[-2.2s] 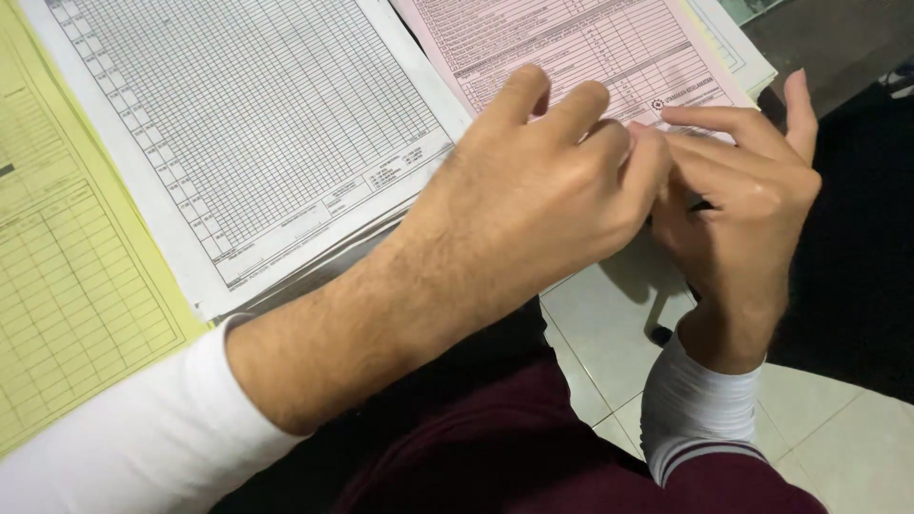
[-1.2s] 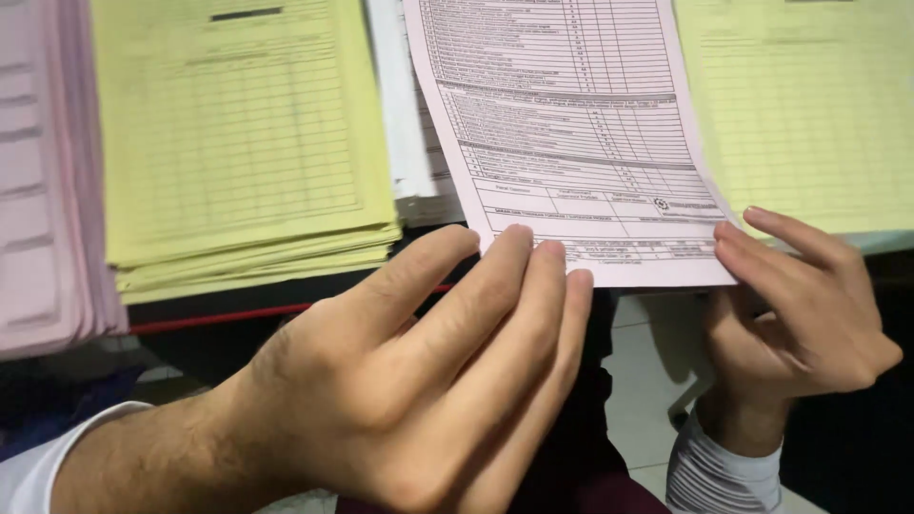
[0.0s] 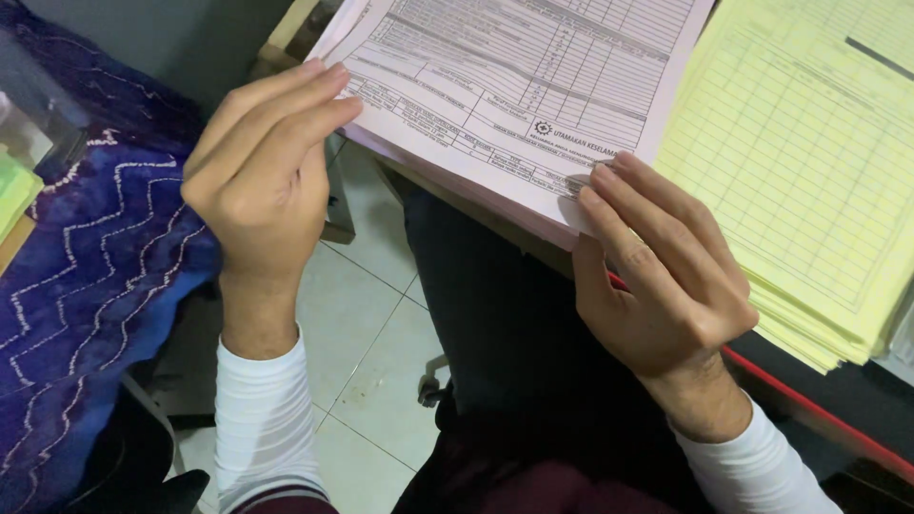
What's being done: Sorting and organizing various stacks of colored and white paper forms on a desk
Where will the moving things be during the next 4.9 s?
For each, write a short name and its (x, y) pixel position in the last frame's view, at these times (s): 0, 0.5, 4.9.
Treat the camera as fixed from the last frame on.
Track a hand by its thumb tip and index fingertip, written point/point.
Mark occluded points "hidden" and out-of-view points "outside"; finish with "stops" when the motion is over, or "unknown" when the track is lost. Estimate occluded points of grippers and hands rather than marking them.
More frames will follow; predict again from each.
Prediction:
pink checklist form: (528, 57) (513, 43) (580, 24)
left hand: (326, 83)/(360, 101) (360, 110)/(346, 74) (535, 89)/(521, 2)
right hand: (607, 200)/(582, 198) (570, 210)/(552, 187) (896, 425)/outside

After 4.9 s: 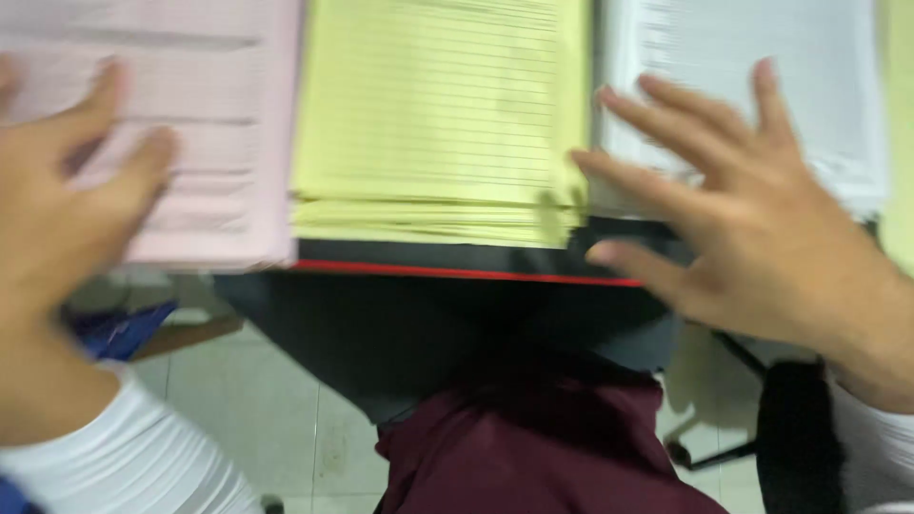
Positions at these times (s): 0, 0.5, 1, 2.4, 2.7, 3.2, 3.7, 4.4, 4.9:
yellow table form: hidden outside outside (584, 117) (480, 87) (445, 41) (442, 46) stops
left hand: (166, 142)/(111, 67) (639, 171)/(637, 107) outside (597, 293)/(606, 283) (468, 243)/(494, 226) (396, 197)/(444, 157) (438, 200)/(442, 159) (463, 213)/(449, 180) (456, 210)/(448, 180)
right hand: (601, 271)/(576, 160) (900, 283)/outside outside (701, 261)/(666, 250) (584, 216)/(557, 205) (538, 186)/(511, 137) (528, 216)/(498, 145) (416, 55)/outside (415, 60)/outside

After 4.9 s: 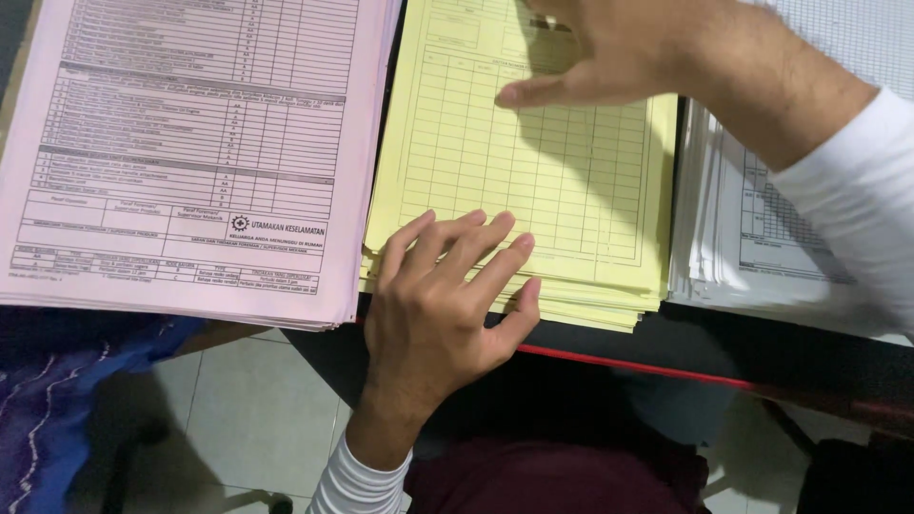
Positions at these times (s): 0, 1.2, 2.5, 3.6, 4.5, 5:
left hand: (533, 274)/(530, 242) (521, 269)/(524, 243) (552, 227)/(512, 130) (616, 183)/(589, 147) outside outside
right hand: (503, 109)/(546, 25) (564, 257)/(491, 35) unknown

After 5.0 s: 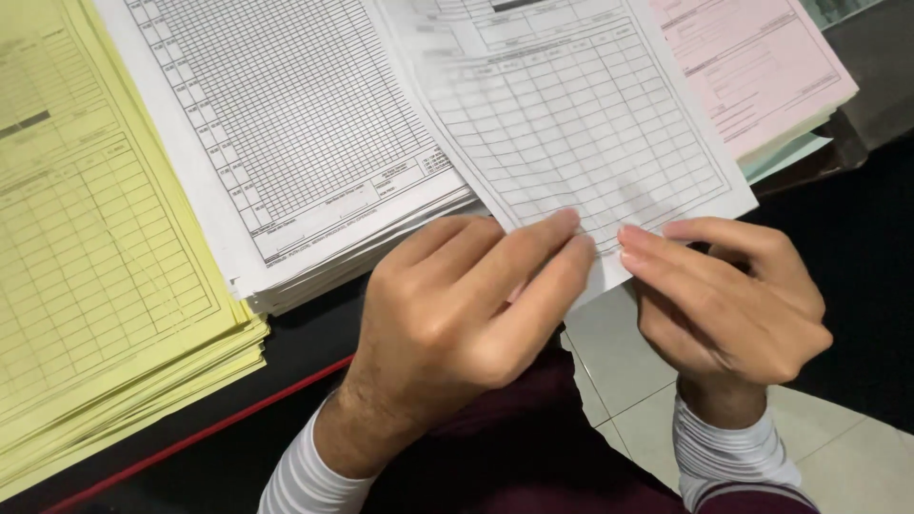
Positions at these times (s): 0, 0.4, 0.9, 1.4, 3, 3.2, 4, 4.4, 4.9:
white table form: (550, 86) (384, 111) (298, 47) (298, 37) stops
left hand: (567, 228)/(580, 245) (328, 339)/(368, 293) (314, 264)/(262, 238) (325, 258)/(271, 226) (376, 256)/(375, 219) (396, 273)/(367, 217) outside outside (347, 38)/outside
right hand: (666, 231)/(628, 244) (633, 221)/(585, 216) (525, 150)/(477, 143) (496, 176)/(465, 144) (210, 99)/outside (204, 66)/outside (244, 51)/outside (312, 152)/(271, 5) (418, 275)/(367, 137)

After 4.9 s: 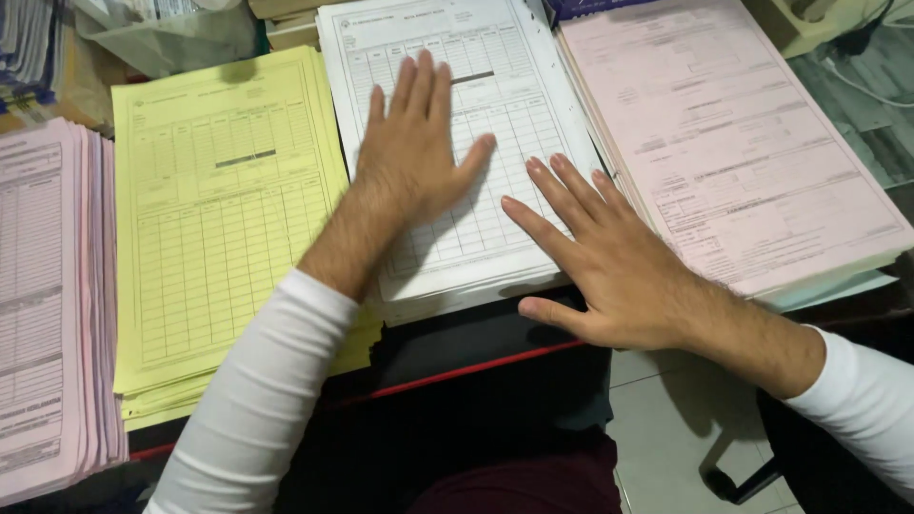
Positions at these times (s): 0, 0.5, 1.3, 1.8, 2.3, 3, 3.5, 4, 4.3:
pink form with text sections: (721, 128) (721, 128) (712, 123) (721, 145) (549, 165) (181, 312) (3, 339) (13, 317) (26, 314)
left hand: (495, 131)/(445, 60) (525, 229)/(507, 148) (533, 233)/(508, 148) (614, 264)/(643, 158) (538, 297)/(565, 299) (17, 486)/(14, 484) outside outside outside
right hand: (518, 310)/(503, 198) (585, 295)/(567, 212) (830, 253)/(815, 195) (795, 276)/(796, 268) (684, 311)/(674, 306) (328, 404)/(315, 419) (32, 462)/(4, 474) (42, 440)/outside (46, 468)/outside

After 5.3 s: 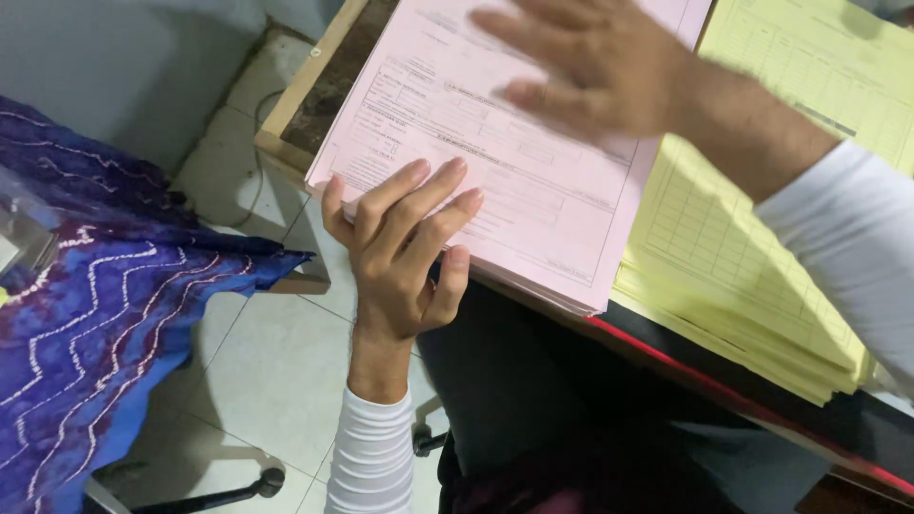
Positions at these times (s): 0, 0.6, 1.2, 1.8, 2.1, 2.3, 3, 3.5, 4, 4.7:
left hand: (461, 249)/(480, 206) (584, 212)/(529, 115) (623, 213)/(514, 40) (584, 189)/(571, 84) (570, 193)/(579, 161) (547, 181)/(563, 144) outside outside outside outside
right hand: (511, 91)/(475, 14) (540, 59)/(544, 7) (542, 146)/(524, 4) (663, 447)/(594, 313) (810, 430)/(830, 340) outside outside outside outside outside

